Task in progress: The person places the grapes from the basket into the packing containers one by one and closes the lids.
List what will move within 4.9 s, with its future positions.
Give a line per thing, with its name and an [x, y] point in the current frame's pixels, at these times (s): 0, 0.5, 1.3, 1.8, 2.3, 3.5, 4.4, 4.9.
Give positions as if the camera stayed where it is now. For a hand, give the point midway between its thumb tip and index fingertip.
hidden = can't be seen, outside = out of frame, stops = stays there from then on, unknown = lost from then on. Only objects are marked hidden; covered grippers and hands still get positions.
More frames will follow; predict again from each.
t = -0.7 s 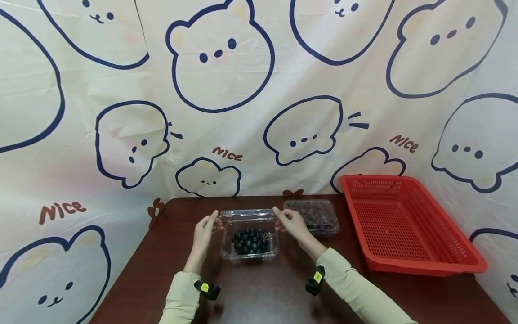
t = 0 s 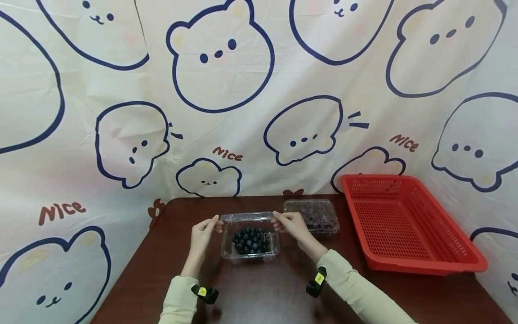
left hand: [213, 222] [212, 224] [212, 227] [212, 229] [213, 231] [214, 236] [214, 240] [215, 242]
right hand: [268, 218] [268, 220] [269, 224] [269, 227] [269, 230] [270, 234] [271, 238] [271, 240]

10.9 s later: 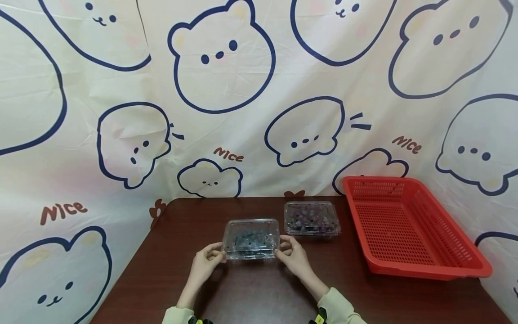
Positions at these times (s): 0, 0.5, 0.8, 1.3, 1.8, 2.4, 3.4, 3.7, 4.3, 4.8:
left hand: [220, 248] [217, 245] [217, 244] [217, 243] [218, 241] [229, 246] stops
right hand: [272, 243] [272, 240] [272, 239] [270, 240] [267, 239] [258, 247] [259, 246] unknown

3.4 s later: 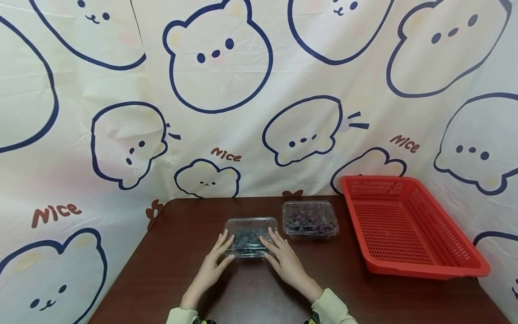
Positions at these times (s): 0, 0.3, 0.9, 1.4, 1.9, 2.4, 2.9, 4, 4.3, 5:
clear plastic clamshell container of dark blue grapes: [251, 238] [252, 236] [252, 234] [253, 233] [253, 231] [253, 229] [253, 228] [253, 225] stops

